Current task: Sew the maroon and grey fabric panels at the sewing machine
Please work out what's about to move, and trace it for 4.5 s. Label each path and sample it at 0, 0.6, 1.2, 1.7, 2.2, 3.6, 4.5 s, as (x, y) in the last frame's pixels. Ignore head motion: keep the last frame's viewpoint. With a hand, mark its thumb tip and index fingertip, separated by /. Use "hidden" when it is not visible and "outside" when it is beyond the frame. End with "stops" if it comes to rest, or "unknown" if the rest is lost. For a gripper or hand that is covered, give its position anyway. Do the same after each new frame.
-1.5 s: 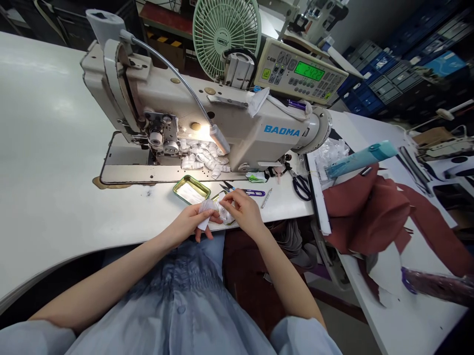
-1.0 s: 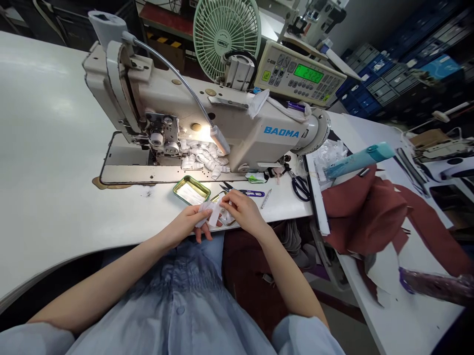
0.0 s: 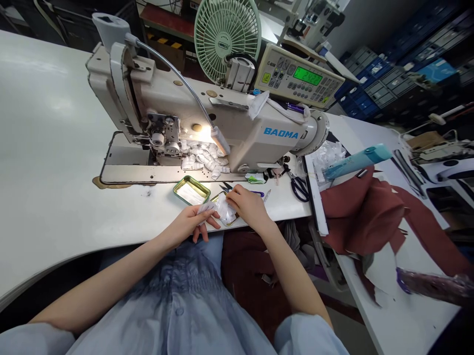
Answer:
bunch of small white labels: (208, 208) (209, 207) (211, 209) (208, 209) (206, 211) (192, 189) (194, 184)
left hand: (217, 209)/(218, 218) (217, 210)/(218, 221) (218, 210)/(219, 218) (219, 211)/(220, 219) (220, 213)/(220, 224) (203, 211)/(209, 217) (190, 184)/(189, 189)
right hand: (229, 199)/(229, 200) (225, 202)/(226, 205) (221, 202)/(223, 206) (215, 206)/(217, 209) (210, 211)/(210, 211) (193, 187)/(195, 190) (198, 184)/(199, 187)

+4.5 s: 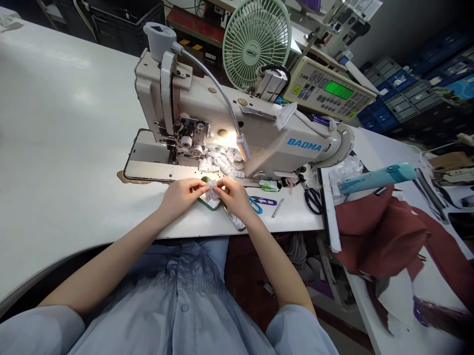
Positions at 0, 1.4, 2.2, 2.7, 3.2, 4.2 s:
green tin box: (210, 196) (212, 204) (328, 290) hidden hidden hidden
shallow tin lid with white labels: (237, 219) (243, 215) (258, 221) (249, 209) (227, 187) (236, 182)
blue thread snips: (254, 205) (254, 205) (254, 205) (254, 205) (254, 205) (266, 204)
left hand: (209, 187)/(206, 192) (210, 214)/(214, 184) (235, 227)/(244, 206) (234, 218)/(244, 196) (222, 195)/(218, 176) (234, 186)/(231, 170)
right hand: (215, 188)/(216, 191) (232, 226)/(246, 201) (320, 291)/(331, 288) unknown

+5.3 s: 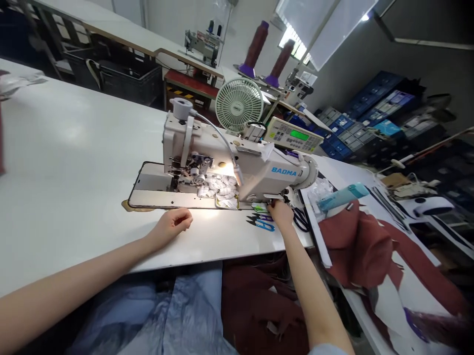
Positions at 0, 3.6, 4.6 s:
large dark-handled scissors: (300, 218) (76, 212) hidden
right hand: (271, 205)/(273, 208) (39, 220)/(52, 208) unknown

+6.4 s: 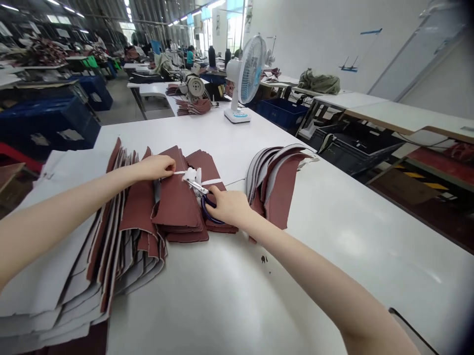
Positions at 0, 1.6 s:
large dark-handled scissors: (205, 199) (226, 195)
white fabric tie strip: (193, 177) (217, 182)
left hand: (172, 174)/(171, 174) (209, 180)/(209, 180)
right hand: (207, 202)/(211, 194) (227, 200)/(233, 193)

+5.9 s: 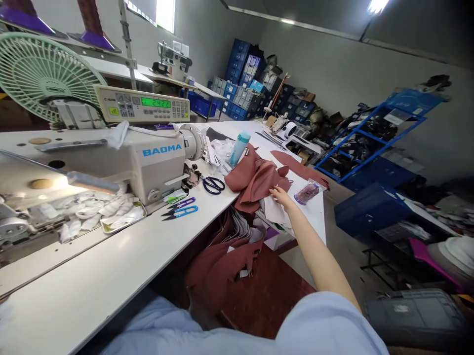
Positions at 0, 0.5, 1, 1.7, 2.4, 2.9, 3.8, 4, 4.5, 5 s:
curved maroon panel with grey backing: (276, 210) (273, 208) (195, 227) outside outside outside outside outside outside outside
right hand: (270, 189)/(272, 186) (270, 190)/(271, 186) (209, 209)/(202, 197) outside outside outside outside outside outside (6, 271)/outside

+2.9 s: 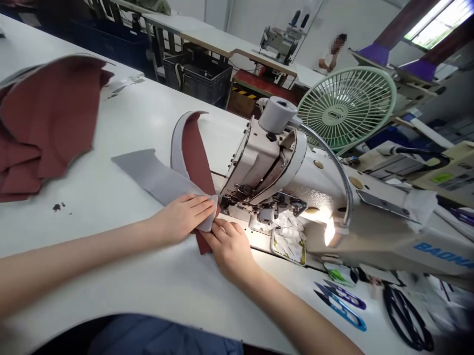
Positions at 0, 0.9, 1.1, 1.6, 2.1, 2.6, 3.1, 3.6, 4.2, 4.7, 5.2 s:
curved maroon panel with grey backing: (194, 163) (196, 159) (196, 158) (193, 157) (191, 157) (194, 156) (195, 155) (193, 153) (202, 143) (208, 140) (213, 137)
grey fabric panel: (163, 180) (174, 186) (174, 185) (170, 186) (170, 187) (172, 183) (175, 184) (176, 184) (187, 172) (189, 167) hidden
left hand: (198, 218)/(214, 210) (201, 218)/(225, 216) (201, 220)/(223, 218) (202, 222)/(221, 218) (207, 219)/(225, 214) (208, 217)/(224, 214) (207, 220)/(223, 219) (215, 227)/(224, 219) (215, 214)/(226, 217) (217, 208)/(220, 218) unknown
right hand: (210, 236)/(200, 230) (211, 248)/(205, 237) (212, 247)/(205, 236) (217, 242)/(211, 237) (225, 238)/(217, 231) (223, 236)/(215, 228) (224, 240)/(221, 242) (224, 242)/(222, 242) (224, 235)/(217, 228) (227, 228)/(219, 218) (225, 228)/(221, 213)

